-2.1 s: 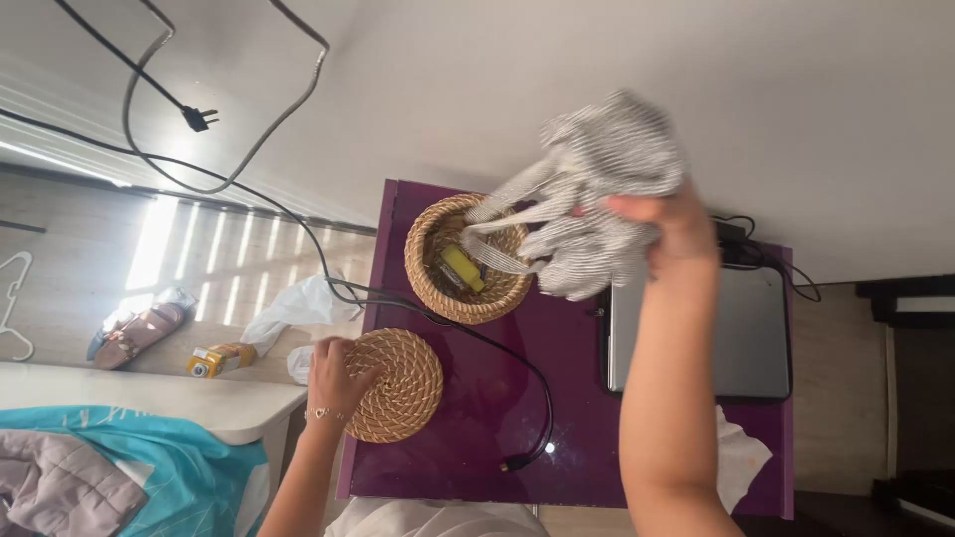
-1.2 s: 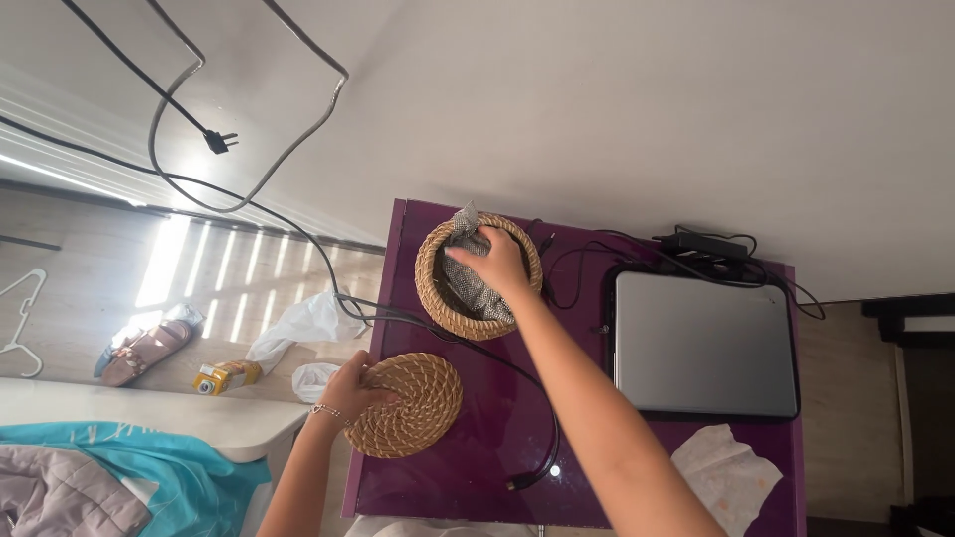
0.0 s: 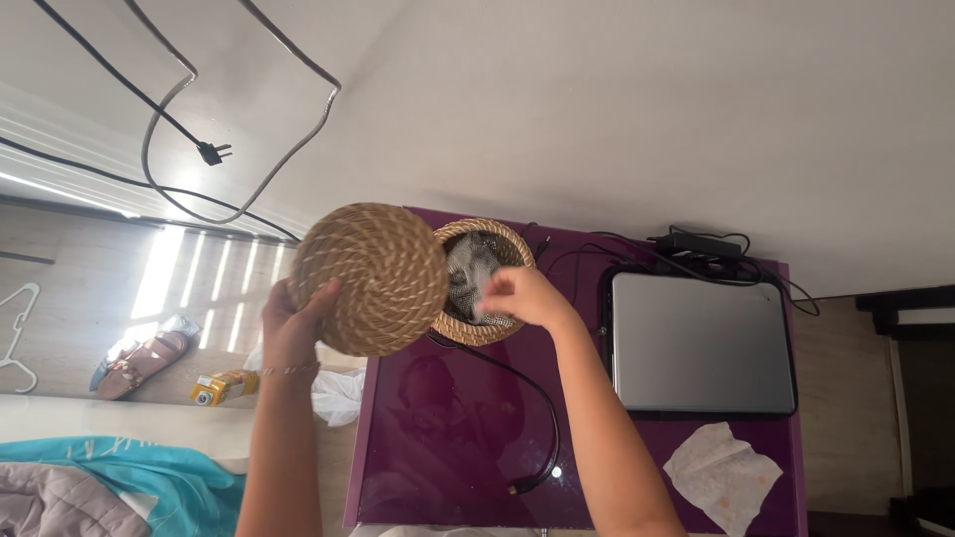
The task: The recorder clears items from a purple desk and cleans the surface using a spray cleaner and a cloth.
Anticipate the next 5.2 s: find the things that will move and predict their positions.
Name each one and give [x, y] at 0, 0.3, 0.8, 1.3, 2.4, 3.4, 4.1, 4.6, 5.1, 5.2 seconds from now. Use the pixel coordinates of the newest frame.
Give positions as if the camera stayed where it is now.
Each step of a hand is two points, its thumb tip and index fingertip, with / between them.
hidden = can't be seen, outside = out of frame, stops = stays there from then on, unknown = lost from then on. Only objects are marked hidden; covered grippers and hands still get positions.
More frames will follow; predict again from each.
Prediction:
grey striped cloth: [475, 277] [506, 303] hidden hidden hidden hidden hidden hidden hidden hidden
round woven basket: [480, 282] [480, 282] [480, 282] [513, 275] outside outside outside stops
round woven basket lid: [370, 279] [440, 278] [492, 272] [501, 273] outside outside stops
left hand: [341, 282]/[315, 277] [413, 271]/[386, 268] [469, 259]/[443, 258] [489, 262]/[433, 250] outside outside outside outside outside outside
right hand: [481, 311]/[485, 301] [501, 315]/[515, 295] [562, 270]/[558, 268] [518, 269]/[551, 272] outside outside outside outside outside outside

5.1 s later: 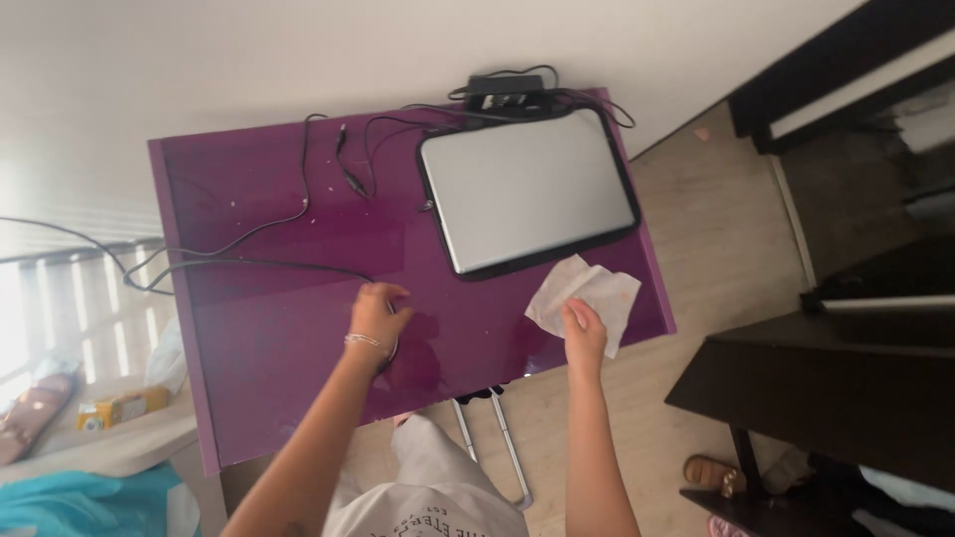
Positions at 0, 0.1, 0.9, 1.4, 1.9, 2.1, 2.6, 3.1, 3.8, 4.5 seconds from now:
black HDMI cable: [298, 265] [298, 265] [251, 194] [201, 141] [117, 209] outside outside hidden hidden hidden
black power adapter with cord: [506, 91] [506, 91] [506, 91] [503, 96] [487, 74] [409, 30] hidden hidden hidden hidden
left hand: [407, 314]/[403, 300] [366, 309]/[357, 282] [248, 196]/[245, 208] [208, 117]/[211, 148] [114, 208]/[125, 237] outside/[20, 308] outside outside outside outside
right hand: [562, 307]/[572, 300] [551, 309]/[560, 300] [467, 222]/[474, 214] [507, 124]/[495, 77] [500, 74]/[474, 61] [434, 42]/[391, 2] unknown

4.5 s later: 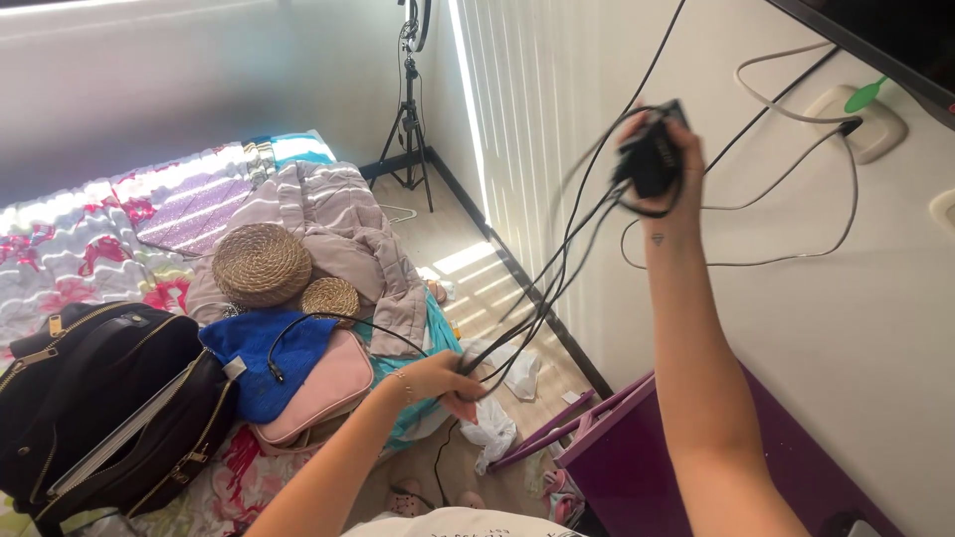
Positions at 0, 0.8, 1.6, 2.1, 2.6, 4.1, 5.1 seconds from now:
black power adapter with cord: [652, 152] [543, 314] [574, 399] [546, 315] [523, 209] [309, 271] [211, 316]
left hand: [481, 396]/[475, 398] [484, 301]/[478, 296] [484, 275]/[467, 278] [526, 341]/[519, 330] [492, 388]/[504, 380] [272, 289]/[299, 289] [206, 322]/[204, 332]
right hand: [677, 119]/[658, 105] [573, 330]/[524, 305] [606, 403]/[540, 393] [561, 322]/[552, 304] [508, 223]/[498, 208] [329, 306]/[324, 300] [243, 336]/[252, 338]

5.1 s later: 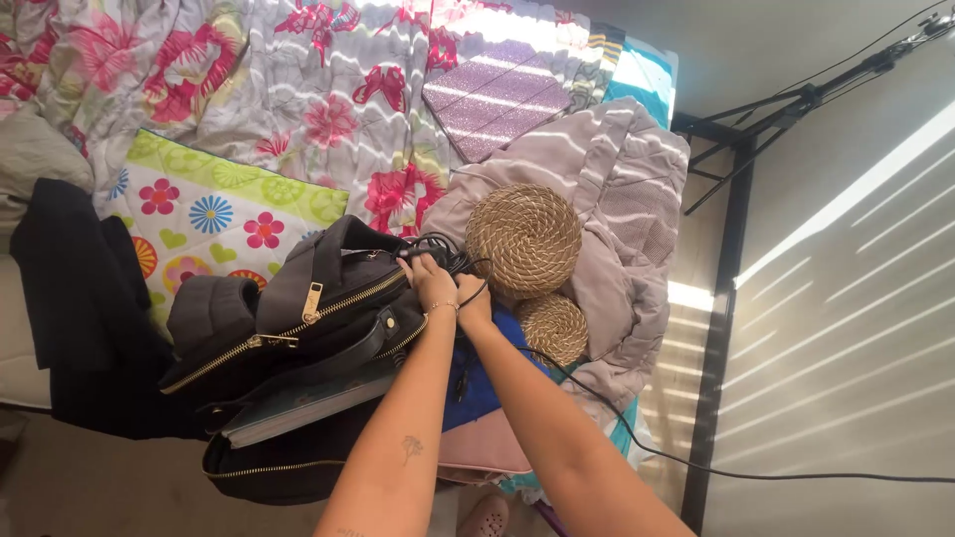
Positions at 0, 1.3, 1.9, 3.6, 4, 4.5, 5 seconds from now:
left hand: [422, 246]/[412, 244] outside outside outside outside outside outside
right hand: [443, 290]/[449, 293] outside outside unknown

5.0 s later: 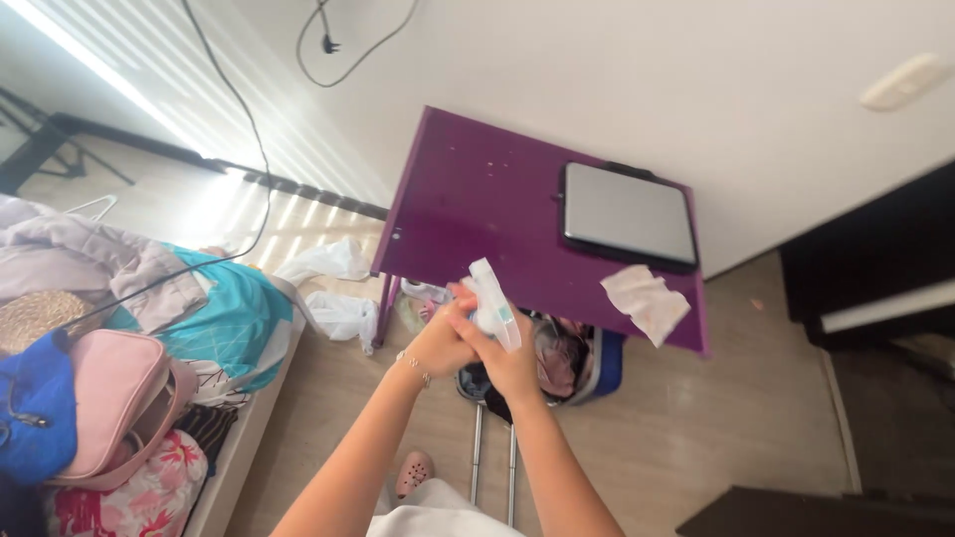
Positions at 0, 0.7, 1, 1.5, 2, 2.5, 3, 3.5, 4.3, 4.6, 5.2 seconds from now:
blue spray cleaner bottle: [486, 313] [477, 157] [477, 164] [475, 172] stops
silver laptop with black sleeve: [628, 215] [628, 215] [628, 215] [628, 215] [620, 212] [620, 233] [601, 289] [416, 369] outside outside outside
left hand: [481, 354]/[491, 317] [475, 192]/[479, 175] [476, 217]/[461, 213] [560, 252]/[537, 256] [588, 220]/[545, 230] [585, 245]/[545, 251] [540, 317]/[510, 314] [351, 432]/[318, 434] outside outside outside
right hand: [442, 321]/[457, 302] [463, 150]/[479, 147] [461, 161]/[477, 155] [645, 220]/[655, 227] [667, 224]/[692, 243] [668, 245]/[679, 260] unknown

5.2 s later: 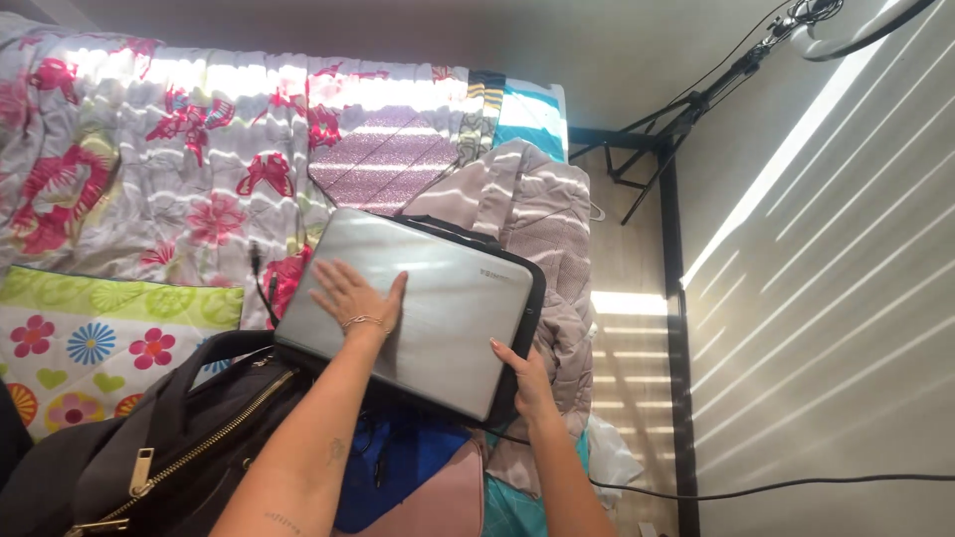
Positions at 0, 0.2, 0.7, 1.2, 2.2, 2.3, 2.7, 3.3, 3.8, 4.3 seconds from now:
left hand: [406, 270]/[337, 262] [487, 287]/[438, 249] [511, 403]/[527, 398] outside outside outside outside outside outside outside
right hand: [496, 344]/[504, 339] [491, 342]/[500, 333] [491, 387]/[502, 377] outside/[539, 536] outside outside outside outside outside outside

